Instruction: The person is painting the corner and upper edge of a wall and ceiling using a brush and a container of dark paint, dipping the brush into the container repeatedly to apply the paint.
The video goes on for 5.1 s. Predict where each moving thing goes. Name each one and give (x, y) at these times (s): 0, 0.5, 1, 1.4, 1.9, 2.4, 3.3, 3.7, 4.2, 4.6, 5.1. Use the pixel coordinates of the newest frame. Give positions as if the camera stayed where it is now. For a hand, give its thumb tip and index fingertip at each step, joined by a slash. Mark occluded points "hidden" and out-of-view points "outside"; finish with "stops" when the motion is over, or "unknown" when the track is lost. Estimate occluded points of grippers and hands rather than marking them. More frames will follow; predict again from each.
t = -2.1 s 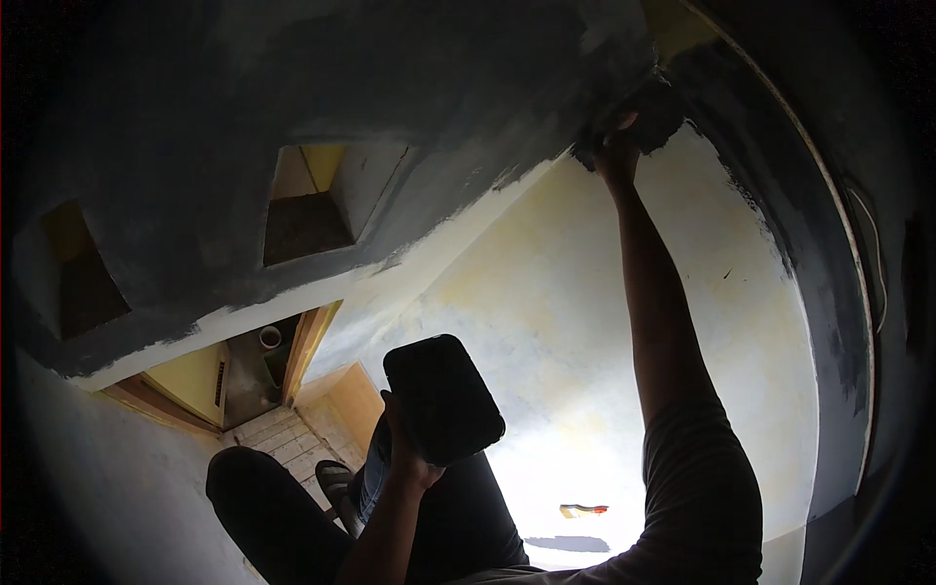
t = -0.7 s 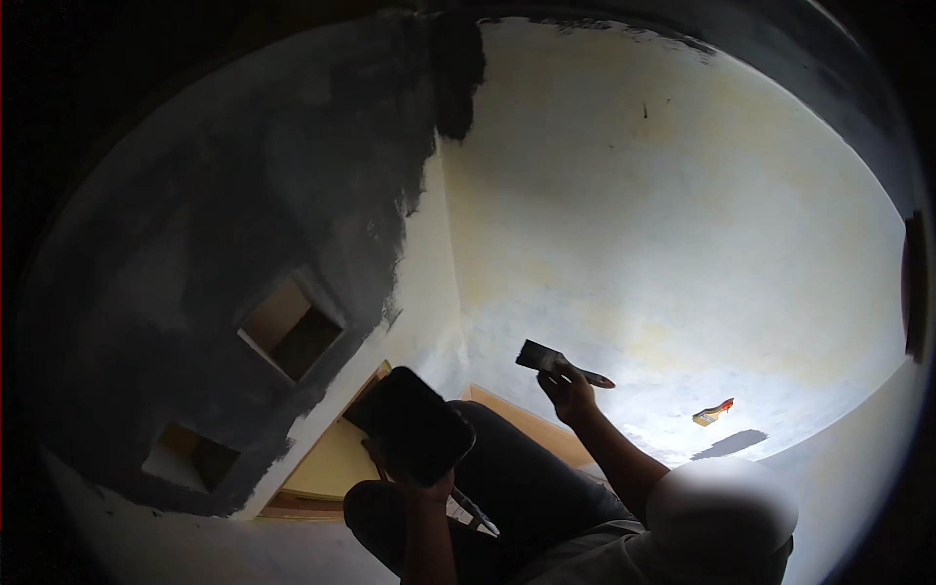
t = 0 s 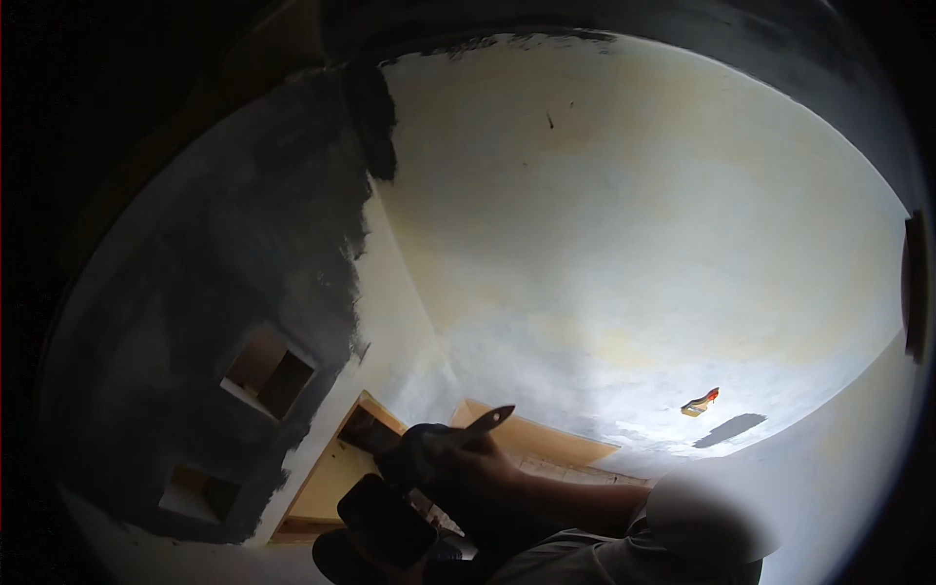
rectangular plastic paint container: (386, 521) (398, 510) (427, 434) (435, 417) (429, 418) (427, 412) (419, 417) (427, 422) (433, 414) (426, 410) (434, 405)
wide paintbrush with dark bristles: (446, 443) (462, 461) (494, 368) (445, 373) (449, 368) (444, 351) (476, 374) (464, 351) (478, 329) (490, 348) (514, 359)
left hand: (342, 521)/(379, 480) (394, 464)/(410, 438) (450, 439)/(403, 421) (400, 425)/(416, 396) (389, 427)/(409, 393) (377, 419)/(404, 384) (374, 425)/(396, 390) (377, 430)/(405, 396) (386, 422)/(404, 387) (382, 422)/(401, 386) (397, 426)/(412, 395)
right hand: (441, 446)/(426, 448) (440, 476)/(430, 470) (468, 407)/(457, 375) (441, 404)/(429, 389) (441, 398)/(427, 385) (442, 370)/(426, 352) (481, 406)/(453, 395) (459, 363)/(456, 356) (473, 349)/(465, 332) (484, 382)/(471, 364) (486, 385)/(473, 361)

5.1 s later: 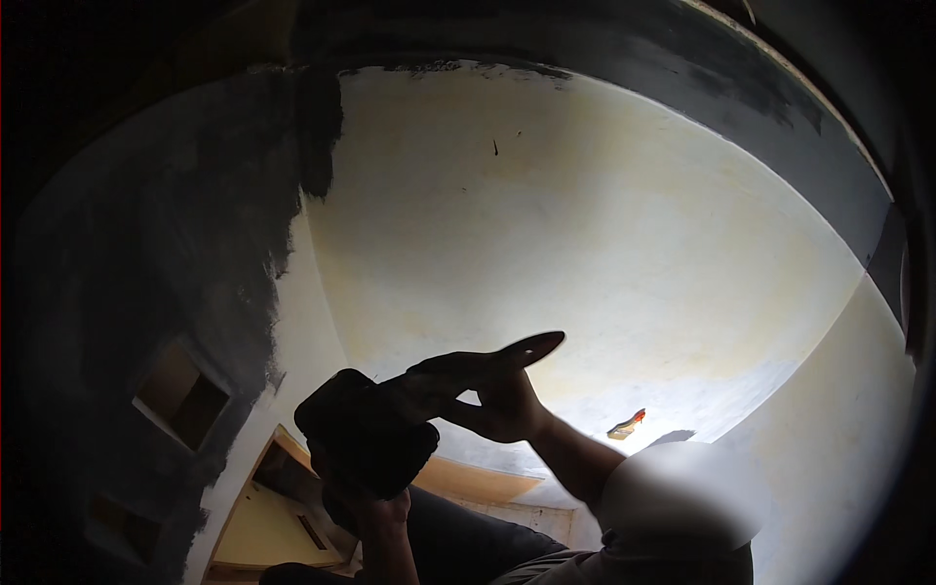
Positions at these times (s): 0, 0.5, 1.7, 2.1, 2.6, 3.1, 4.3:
rectangular plastic paint container: (366, 434) (372, 446) (391, 428) (391, 379) (408, 333) (405, 348) (415, 352)
wide paintbrush with dark bristles: (461, 374) (449, 387) (465, 372) (485, 326) (490, 279) (539, 345) (549, 129)
left hand: (328, 458)/(339, 425) (312, 458)/(330, 420) (331, 433)/(359, 398) (329, 383)/(357, 347) (343, 324)/(382, 292) (338, 343)/(383, 313) (355, 346)/(399, 320)
right hand: (432, 403)/(417, 378) (457, 378)/(443, 365) (437, 392)/(428, 366) (472, 346)/(463, 327) (511, 275)/(492, 265) (516, 367)/(508, 353) (545, 134)/(530, 112)

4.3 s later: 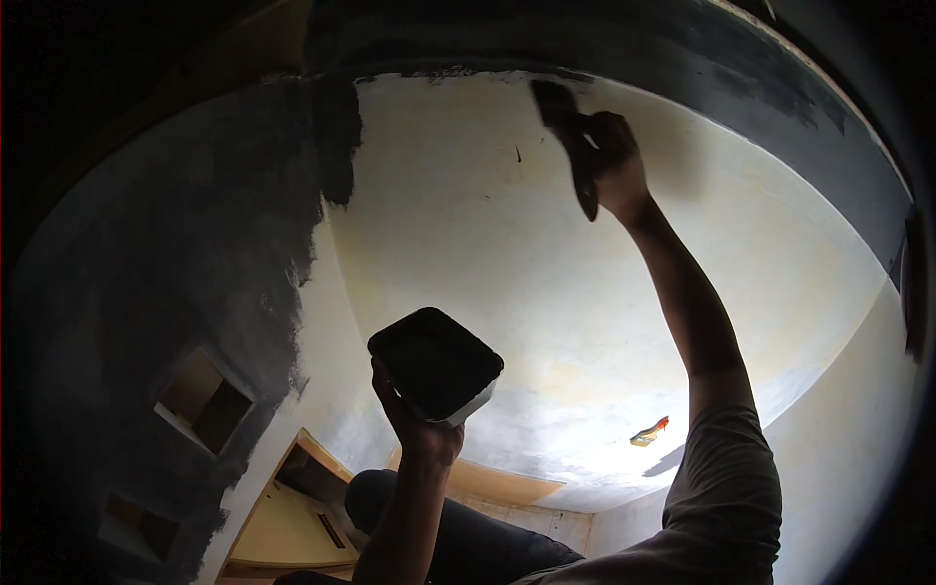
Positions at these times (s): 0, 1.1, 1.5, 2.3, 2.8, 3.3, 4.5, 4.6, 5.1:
rectangular plastic paint container: (436, 367) (459, 388) (464, 388) (462, 386) (463, 383) (458, 388) stops
wide paintbrush with dark bristles: (570, 139) (662, 141) (558, 131) (648, 123) (638, 136) (690, 155) (655, 124) (609, 120) (780, 181)
left hand: (376, 361)/(420, 335) (398, 382)/(437, 354) (404, 386)/(445, 357) (401, 383)/(439, 353) (407, 380)/(444, 354) (393, 387)/(440, 357) (403, 391)/(440, 353) (405, 393)/(440, 355) (396, 392)/(440, 356)
right hand: (567, 143)/(550, 121) (658, 144)/(646, 119) (566, 140)/(550, 120) (640, 111)/(637, 95) (644, 138)/(634, 114) (683, 158)/(679, 130) (648, 126)/(655, 115) (607, 114)/(608, 107) (776, 171)/(779, 168)

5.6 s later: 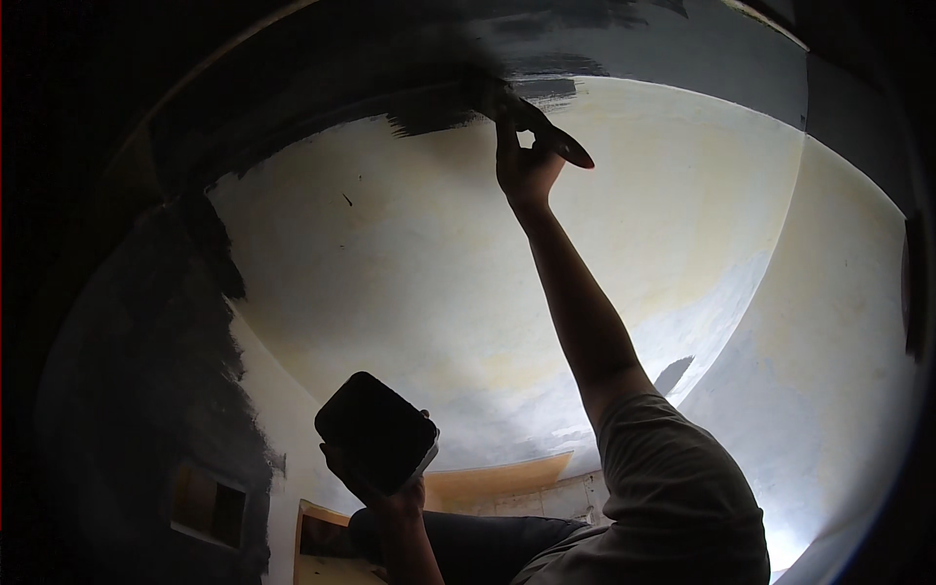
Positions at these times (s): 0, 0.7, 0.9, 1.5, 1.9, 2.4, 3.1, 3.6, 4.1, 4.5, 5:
rectangular plastic paint container: (376, 433) (385, 424) (381, 426) (372, 417) (362, 416) (362, 418) (351, 423) (360, 422) (356, 422) (369, 415) (366, 416)
wide paintbrush with dark bristles: (529, 117) (579, 109) (620, 107) (601, 94) (614, 95) (590, 120) (608, 124) (505, 131) (656, 114) (695, 126) (704, 140)
left hand: (325, 451)/(352, 407) (331, 438)/(372, 395) (324, 444)/(361, 396) (310, 430)/(361, 380) (301, 429)/(357, 380) (302, 429)/(357, 380) (288, 436)/(346, 386) (293, 437)/(349, 384) (294, 437)/(354, 384) (309, 427)/(369, 375) (303, 431)/(364, 379)
right hand: (505, 108)/(514, 99) (570, 104)/(572, 95) (602, 98)/(605, 90) (584, 77)/(578, 95) (600, 88)/(603, 112) (590, 98)/(579, 100) (596, 103)/(585, 107) (483, 108)/(482, 118) (643, 100)/(636, 125) (689, 117)/(687, 122) (699, 125)/(696, 126)

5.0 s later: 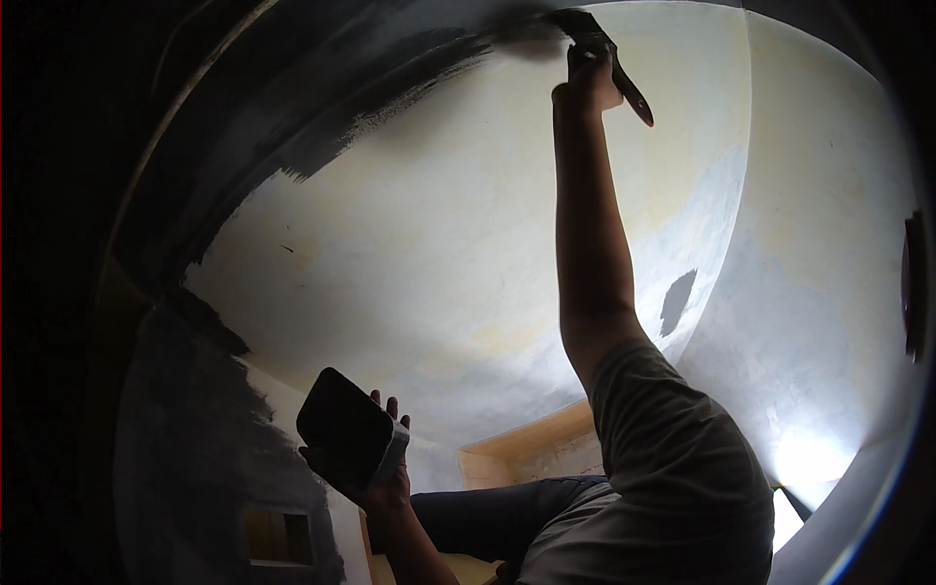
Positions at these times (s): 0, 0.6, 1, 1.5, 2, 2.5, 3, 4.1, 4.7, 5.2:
rectangular plastic paint container: (351, 430) (347, 441) (343, 442) (349, 431) (351, 426) (347, 429) (343, 430) (339, 448) (331, 463) (342, 466)
wide paintbrush with dark bristles: (605, 56) (446, 116) (621, 44) (586, 55) (649, 43) (597, 55) (678, 28) (614, 34) (452, 75) (605, 34)
left hand: (305, 456)/(343, 399) (308, 462)/(339, 407) (304, 466)/(335, 411) (302, 456)/(341, 401) (310, 446)/(348, 391) (308, 444)/(344, 392) (303, 452)/(334, 402) (303, 465)/(332, 417) (298, 480)/(320, 435) (310, 484)/(332, 441)
right hand: (594, 42)/(591, 44) (433, 98)/(436, 97) (609, 24)/(600, 18) (584, 41)/(573, 36) (637, 24)/(634, 20) (593, 32)/(598, 28) (655, 4)/(654, 8) (590, 15)/(582, 13) (409, 74)/(404, 59) (593, 26)/(589, 22)

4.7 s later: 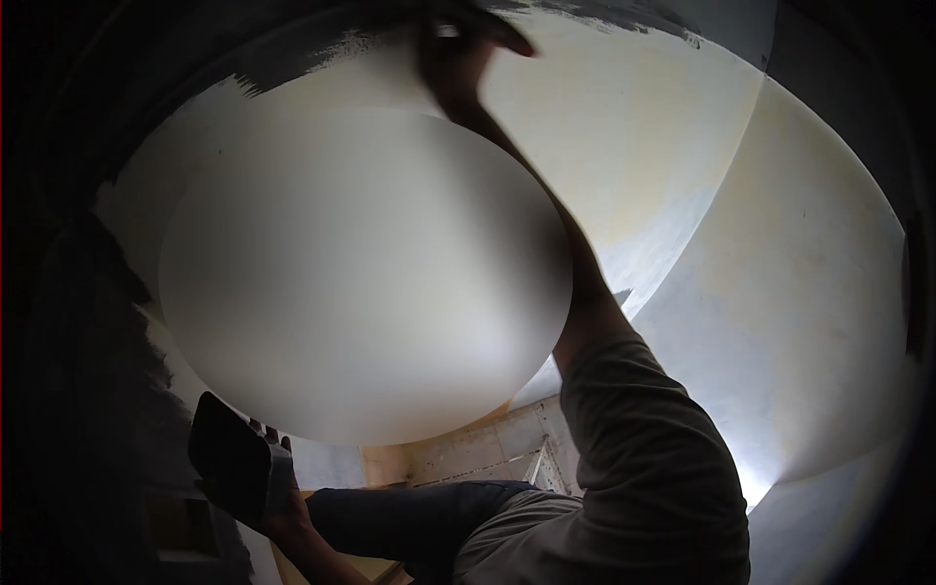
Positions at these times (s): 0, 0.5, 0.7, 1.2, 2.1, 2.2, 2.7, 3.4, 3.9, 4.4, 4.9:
rectangular plastic paint container: (237, 459) (247, 460) (251, 472) (260, 485) (279, 473) (290, 478) (285, 490) (283, 491) (276, 500) (277, 486) (281, 502)
wide paintbrush with dark bristles: (475, 22) (639, 44) (448, 37) (323, 73) (141, 197) (96, 216) (184, 114) (177, 139) (109, 194) (422, 40) (105, 255)
left hand: (201, 481)/(224, 423) (213, 480)/(235, 428) (226, 498)/(236, 437) (238, 518)/(239, 463) (265, 501)/(260, 467) (277, 510)/(270, 479) (268, 529)/(266, 484) (266, 526)/(263, 483) (259, 535)/(255, 489) (257, 521)/(258, 475) (266, 531)/(259, 496)
right hand: (427, 5)/outside (630, 33)/(627, 28) (407, 21)/(415, 12) (135, 153)/(133, 137) (135, 208)/(127, 200) (86, 231)/(85, 219) (167, 132)/(186, 127) (172, 143)/(166, 130) (98, 197)/(110, 195) (428, 55)/(425, 51) (111, 254)/(111, 247)

